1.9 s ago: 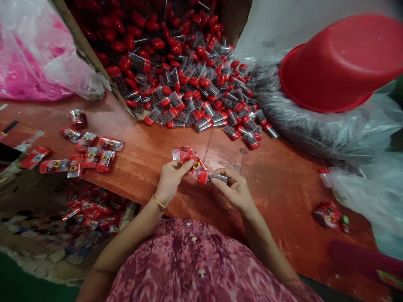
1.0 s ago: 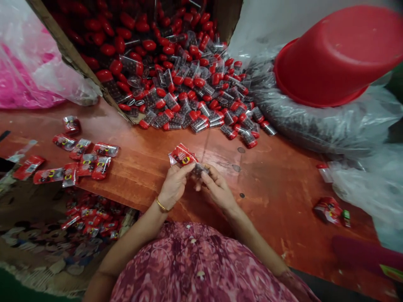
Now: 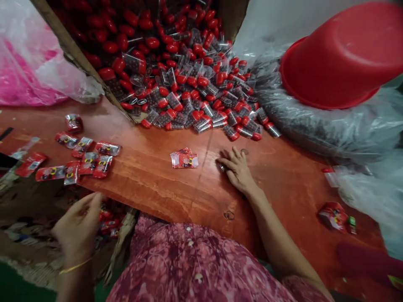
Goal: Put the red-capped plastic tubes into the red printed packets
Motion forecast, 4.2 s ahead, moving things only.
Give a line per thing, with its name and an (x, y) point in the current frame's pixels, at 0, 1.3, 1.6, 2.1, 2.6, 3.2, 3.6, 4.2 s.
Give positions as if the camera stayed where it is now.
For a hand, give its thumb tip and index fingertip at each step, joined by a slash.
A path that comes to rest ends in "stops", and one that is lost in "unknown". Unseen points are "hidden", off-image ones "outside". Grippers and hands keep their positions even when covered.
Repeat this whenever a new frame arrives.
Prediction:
red printed packet: (187, 160) (191, 157) (194, 158) (207, 155) (192, 159) (192, 166) stops
red-capped plastic tube: (224, 166) hidden hidden hidden (213, 167) (224, 167) (223, 174) (214, 182)
left hand: (115, 190)/(117, 189) (188, 157)/(187, 155) (194, 159)/(189, 163) (203, 162)/(200, 158) (194, 156)/(191, 157) (194, 160)/(191, 163) stops
right hand: (226, 168)/(218, 159) (201, 159)/(195, 155) (199, 156)/(196, 159) (215, 148)/(214, 160) (212, 162)/(213, 164) (220, 171)/(229, 164) (223, 181)/(225, 169) (216, 189)/(216, 174)

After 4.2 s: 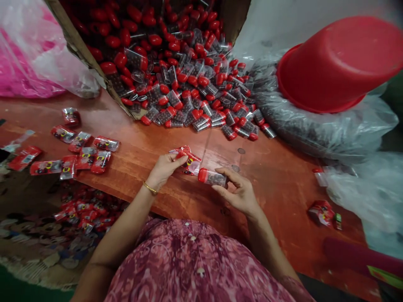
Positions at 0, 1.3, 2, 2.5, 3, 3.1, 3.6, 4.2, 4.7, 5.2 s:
red printed packet: (191, 163) (192, 153) (192, 155) (173, 159) hidden hidden hidden hidden hidden hidden
red-capped plastic tube: (212, 178) (206, 171) (200, 163) (179, 163) hidden hidden hidden hidden hidden hidden
red printed packet: hidden hidden hidden hidden (190, 168) (190, 168) (191, 168) (195, 157) (208, 151) (192, 158)
left hand: (193, 156)/(192, 159) (199, 161)/(194, 155) (199, 159)/(198, 159) (185, 159)/(185, 159) (99, 189)/(98, 190) (139, 179)/(139, 179) (191, 166)/(189, 167) (193, 156)/(191, 162) (200, 160)/(194, 156) (195, 155)/(190, 160)
right hand: (214, 185)/(214, 171) (205, 178)/(207, 166) (198, 172)/(202, 160) (197, 155)/(196, 146) (226, 160)/(216, 151) (224, 165)/(216, 155) (203, 164)/(202, 164) (203, 156)/(203, 166) (216, 147)/(213, 156) (210, 159)/(214, 157)

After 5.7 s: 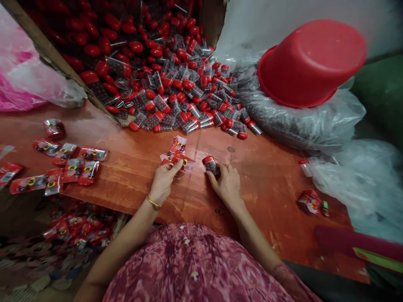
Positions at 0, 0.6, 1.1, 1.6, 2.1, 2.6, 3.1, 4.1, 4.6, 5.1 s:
red-capped plastic tube: (212, 166) (211, 171) (206, 174) (209, 170) (204, 179) (202, 172) (192, 170) (182, 163) hidden hidden
left hand: (185, 160)/(183, 166) (187, 161)/(184, 168) (187, 163)/(187, 168) (185, 158)/(184, 163) (188, 164)/(188, 169) (194, 169)/(190, 168) (193, 165)/(190, 169) (193, 160)/(193, 164) unknown
right hand: (209, 171)/(215, 166) (214, 178)/(213, 168) (211, 178)/(205, 178) (212, 177)/(210, 167) (208, 181)/(205, 177) (205, 175)/(202, 171) (195, 175)/(194, 171) (188, 172)/(189, 173) (220, 91)/(231, 85) (215, 129)/(221, 113)

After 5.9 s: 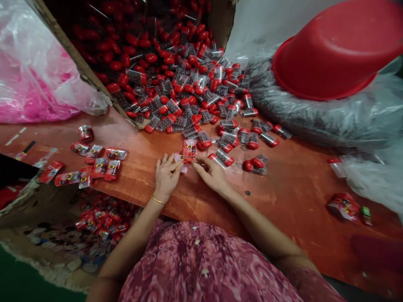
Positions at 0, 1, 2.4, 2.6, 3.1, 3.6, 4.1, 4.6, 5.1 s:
red printed packet: (182, 166) (189, 167) (186, 166) (188, 167) (128, 172) stops
red-capped plastic tube: (216, 161) (213, 167) (197, 171) (197, 172) (130, 171) (126, 170) stops
red printed packet: (190, 148) (190, 148) (190, 148) (190, 148) (190, 148) (192, 153) (192, 166) (194, 170) (197, 158)
red-capped plastic tube: (225, 157) (225, 157) (225, 157) (225, 157) (224, 159) (213, 163) (220, 161) stops
left hand: (182, 165)/(184, 161) (189, 163)/(187, 169) (201, 167)/(199, 169) (201, 168)/(199, 170) (138, 165)/(152, 163) (191, 159)/(192, 151) (188, 169)/(189, 163) (189, 168)/(191, 165) (190, 164)/(185, 153)
right hand: (195, 165)/(194, 162) (215, 171)/(215, 165) (204, 172)/(201, 174) (203, 176)/(201, 175) (221, 162)/(222, 155) (207, 169)/(207, 164) (194, 169)/(195, 168) (197, 172)/(197, 171) (202, 159)/(207, 174)

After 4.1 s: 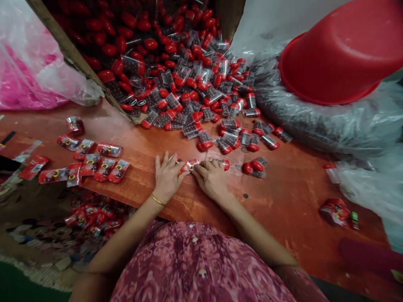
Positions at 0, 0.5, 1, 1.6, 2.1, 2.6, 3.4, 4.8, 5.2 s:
red printed packet: (190, 165) (190, 170) (196, 159) (200, 160) (194, 167) (196, 163) (204, 171) (188, 161) (148, 157)
red-capped plastic tube: (220, 164) (220, 164) (220, 164) (220, 164) (220, 164) (228, 173) (223, 188) (202, 172) (151, 157)
left hand: (186, 169)/(187, 163) (187, 168)/(189, 165) (189, 166)/(184, 153) (191, 168)/(189, 157) (194, 165)/(193, 167) (196, 160)/(193, 164) (205, 168)/(203, 172) (204, 165)/(201, 168) (152, 154)/(159, 156)
right hand: (192, 170)/(193, 168) (195, 173)/(195, 171) (202, 161)/(206, 176) (210, 157)/(213, 173) (202, 164)/(200, 175) (222, 179)/(232, 167) (223, 185)/(217, 186) (211, 175)/(208, 174) (226, 166)/(228, 165)

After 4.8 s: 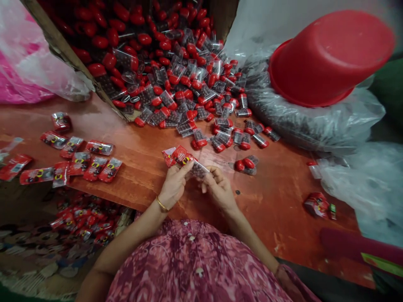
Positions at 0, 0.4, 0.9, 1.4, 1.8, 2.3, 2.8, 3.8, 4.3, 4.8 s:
red printed packet: (183, 158) (141, 154) (100, 154) stops
red-capped plastic tube: (197, 169) (145, 155) (101, 154) stops
red printed packet: hidden (186, 166) (186, 167) (185, 168) (191, 157) (196, 162) (196, 161) (195, 164) (196, 154) (189, 155)
red-capped plastic tube: (251, 161) (251, 161) (242, 152) (243, 153) (243, 153) (243, 153) (245, 150) (210, 176) (209, 165) (203, 165)
left hand: (198, 162)/(196, 165) (146, 152)/(153, 154) (192, 171)/(195, 168) (183, 165)/(186, 163) (189, 161)/(190, 152) (203, 164)/(198, 168) (198, 158)/(194, 162) (197, 161)/(197, 166) (204, 172)/(197, 169) (201, 159)/(199, 164)
right hand: (205, 172)/(202, 171) (219, 163)/(221, 162) (244, 156)/(245, 150) (211, 165)/(209, 163) (194, 162)/(190, 165) (205, 165)/(205, 176) (240, 154)/(245, 152) (202, 182)/(201, 181) (203, 169)/(205, 170) (199, 169)/(199, 170)

